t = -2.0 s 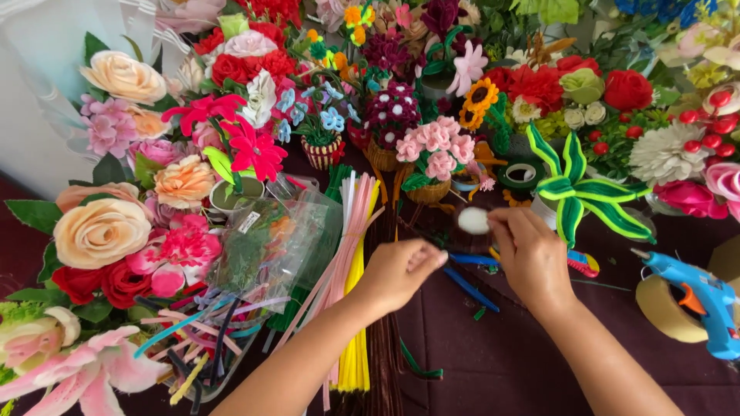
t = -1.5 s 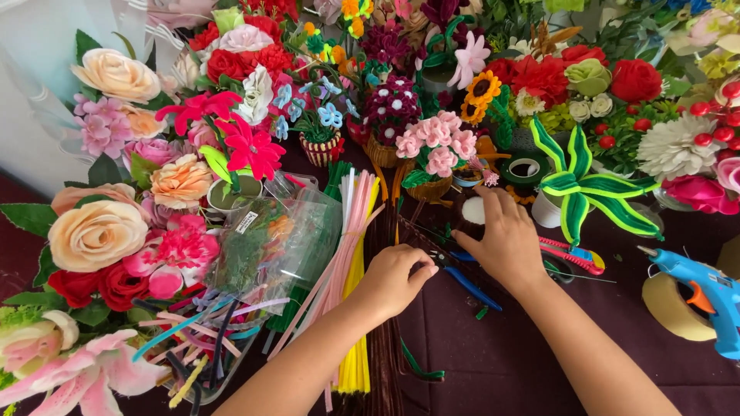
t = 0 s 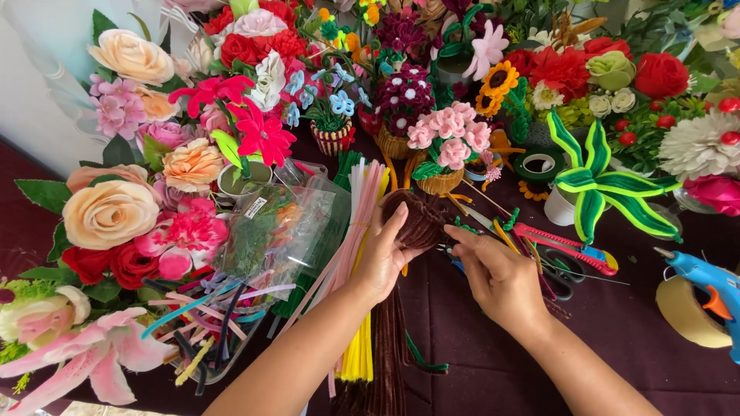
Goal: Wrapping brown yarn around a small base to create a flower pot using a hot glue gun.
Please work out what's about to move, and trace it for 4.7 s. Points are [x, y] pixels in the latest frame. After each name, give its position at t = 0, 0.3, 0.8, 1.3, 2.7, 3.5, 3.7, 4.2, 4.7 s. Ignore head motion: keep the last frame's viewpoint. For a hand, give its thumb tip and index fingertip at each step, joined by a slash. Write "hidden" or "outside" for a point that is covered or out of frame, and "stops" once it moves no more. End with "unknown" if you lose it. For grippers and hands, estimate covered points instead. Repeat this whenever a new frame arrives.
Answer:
small brown yarn-wrapped pot with white foam core: [414, 220] [413, 225] [425, 234] [421, 229] [413, 227] [414, 246] [412, 252] [410, 273] [412, 297]
twisted brown yarn strand: [456, 235] [451, 240] [456, 241] [450, 235] [450, 244] [450, 258] [453, 266] [450, 276] [451, 282]
left hand: [407, 204]/[404, 191] [408, 205]/[404, 197] [421, 209]/[414, 214] [411, 213]/[412, 196] [387, 206]/[419, 214] [388, 213]/[433, 211] [388, 223]/[433, 213] [405, 251]/[441, 240] [415, 282]/[451, 278]
right hand: [459, 251]/[447, 227] [453, 249]/[451, 228] [451, 246]/[454, 243] [452, 249]/[438, 231] [456, 254]/[443, 245] [460, 268]/[446, 260] [459, 272]/[450, 266] [455, 281]/[448, 275] [453, 283]/[453, 275]

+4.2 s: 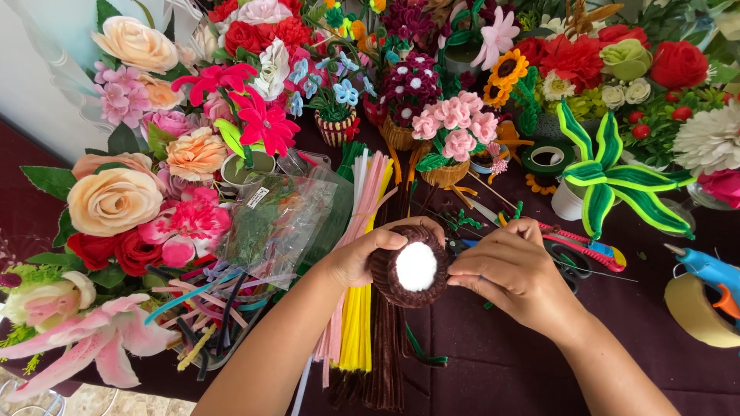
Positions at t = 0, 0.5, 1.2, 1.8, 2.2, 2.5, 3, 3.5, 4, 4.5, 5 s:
small brown yarn-wrapped pot with white foam core: [410, 266] [412, 290] [429, 293] [430, 231] [427, 231] [425, 231] [427, 228] [424, 227] [420, 230] [423, 233] [431, 241]
twisted brown yarn strand: [450, 269] [451, 276] [460, 263] [459, 238] [455, 237] [450, 242] [448, 259] [448, 248] [445, 238] [449, 240] hidden
left hand: [405, 244]/[442, 233] [415, 275]/[453, 272] [442, 294]/[459, 273] [451, 254]/[445, 210] [452, 251]/[433, 199] [450, 251]/[431, 194] [454, 272]/[424, 212] [449, 251]/[420, 207] [445, 247]/[426, 202] [447, 255]/[432, 205] [448, 258]/[437, 212]
right hand: [455, 274]/[448, 269] [453, 277]/[453, 269] [466, 266]/[463, 245] [464, 258]/[471, 227] [462, 248]/[460, 234] [458, 253]/[454, 239] [445, 280]/[446, 266] [455, 263]/[449, 259] [457, 254]/[447, 244] [461, 254]/[449, 246] [492, 218]/[490, 207]

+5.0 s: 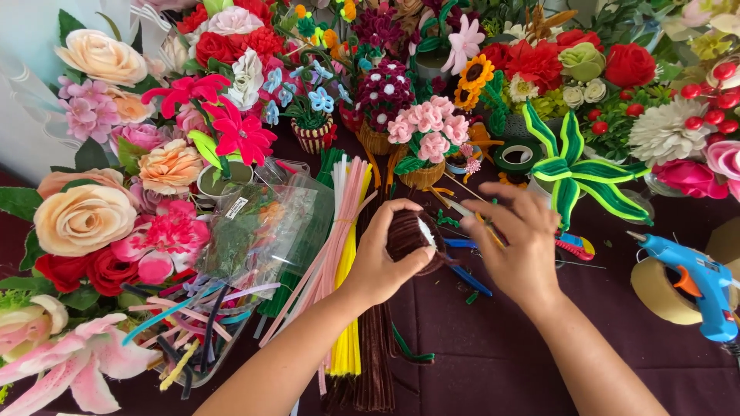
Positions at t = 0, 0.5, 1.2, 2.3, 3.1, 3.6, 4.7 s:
small brown yarn-wrapped pot with white foam core: [413, 240] [396, 219] [398, 226] [389, 208] stops
blue hot glue gun: [690, 269] [690, 269] [698, 274] [547, 216] [465, 258] stops
left hand: [430, 256]/[417, 211] [403, 213]/[386, 190] [394, 217]/[391, 198] [415, 230]/[383, 176] [418, 234]/[378, 186] [417, 231]/[377, 184] [414, 228]/[374, 183]
right hand: [469, 214]/[467, 204] [453, 230]/[457, 208] [701, 299]/[717, 316] [524, 246]/[514, 264] [465, 287]/[479, 245] stops

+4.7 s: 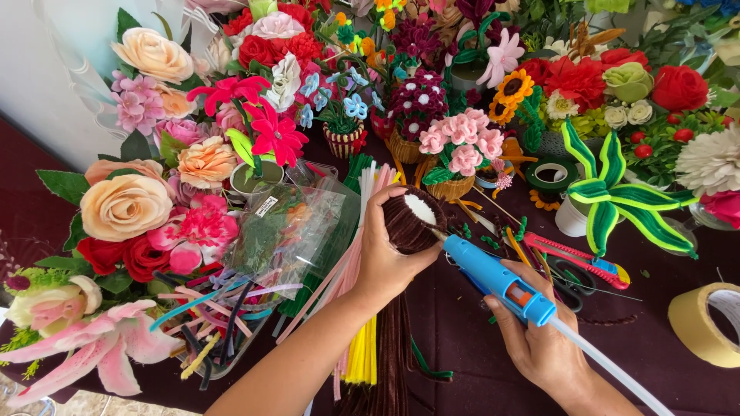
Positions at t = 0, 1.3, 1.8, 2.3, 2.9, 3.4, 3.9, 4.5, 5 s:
blue hot glue gun: [497, 278] [499, 277] [504, 274] [504, 276] [511, 272] [509, 274] [518, 268] [515, 270] [522, 267]
left hand: [441, 241]/[404, 192] [439, 243]/[401, 191] [435, 242]/[399, 190] [434, 243]/[400, 190] [429, 242]/[397, 188] [428, 241]/[397, 188] [425, 241]/[400, 189] [421, 237]/[392, 170] [417, 235]/[394, 174]
right hand: [492, 305]/[509, 267] [493, 303]/[511, 261] [497, 301]/[514, 260] [497, 303]/[512, 264] [502, 296]/[519, 255] [498, 299]/[515, 259] [506, 293]/[519, 256] [501, 299]/[518, 259] [507, 294]/[525, 259]

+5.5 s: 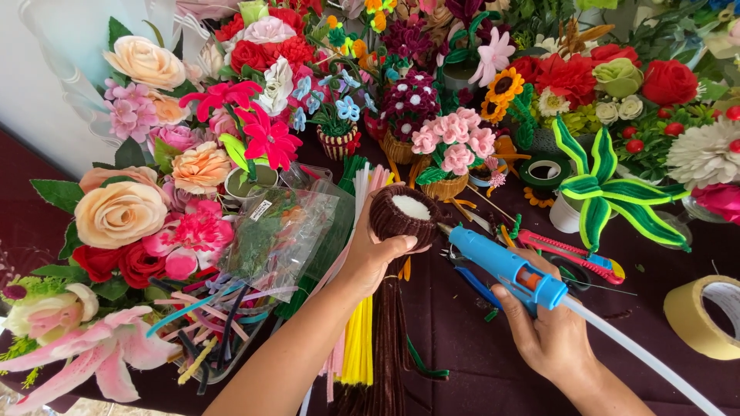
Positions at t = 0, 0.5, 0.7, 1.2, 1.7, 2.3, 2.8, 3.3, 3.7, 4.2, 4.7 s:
small brown yarn-wrapped pot with white foam core: [404, 217] [408, 222] [407, 224] [409, 229] [418, 226] [421, 223] [427, 227] [427, 228] stops
blue hot glue gun: [506, 267] [672, 286] outside outside [725, 291] stops
twisted brown yarn strand: [595, 318] [595, 318] [595, 318] [595, 318] [595, 318] [512, 230] [469, 237] [462, 242] [455, 244] [452, 248] [450, 248]
left hand: [412, 237]/[383, 169] [411, 239]/[385, 170] [412, 244]/[390, 174] [412, 250]/[408, 199] [429, 250]/[414, 197] [450, 258]/[417, 188] [453, 261]/[422, 201] [446, 252]/[420, 202] [445, 253]/[419, 202] [436, 242]/[419, 203] [430, 240]/[419, 207]
right hand: [502, 295]/[518, 256] [625, 316]/[602, 312] outside outside [597, 275]/[602, 269] [515, 229]/[509, 221] [487, 248]/[480, 237] [474, 258]/[474, 246] [466, 257]/[463, 248] [460, 259]/[457, 251] [456, 261]/[453, 252]

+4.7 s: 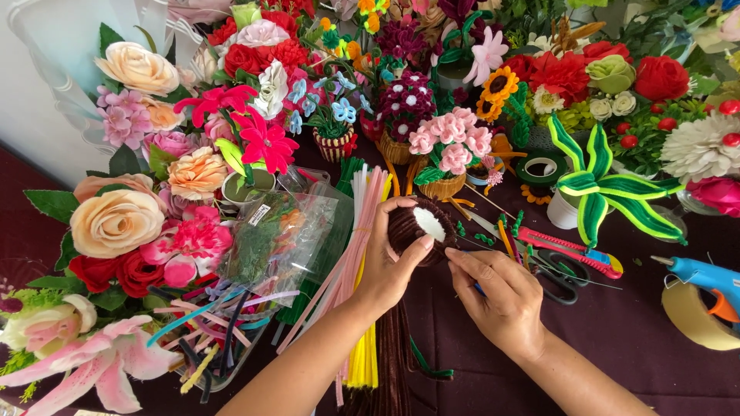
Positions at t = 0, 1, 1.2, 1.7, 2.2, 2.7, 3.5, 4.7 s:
small brown yarn-wrapped pot with white foam core: [421, 232] [413, 234] [413, 237] [416, 243] [418, 245] [416, 249] stops
twisted brown yarn strand: [449, 248] [451, 253] [451, 256] [453, 258] [452, 261] [451, 266] stops
left hand: [428, 239]/[416, 207] [391, 230]/[401, 203] [388, 230]/[404, 206] [389, 234]/[410, 209] [393, 236]/[415, 214] [387, 229]/[416, 217] stops
right hand: [454, 260]/[451, 250] [470, 262]/[453, 258] [474, 261]/[453, 259] [482, 263]/[457, 261] [466, 265]/[454, 264] [463, 273]/[449, 273] stops

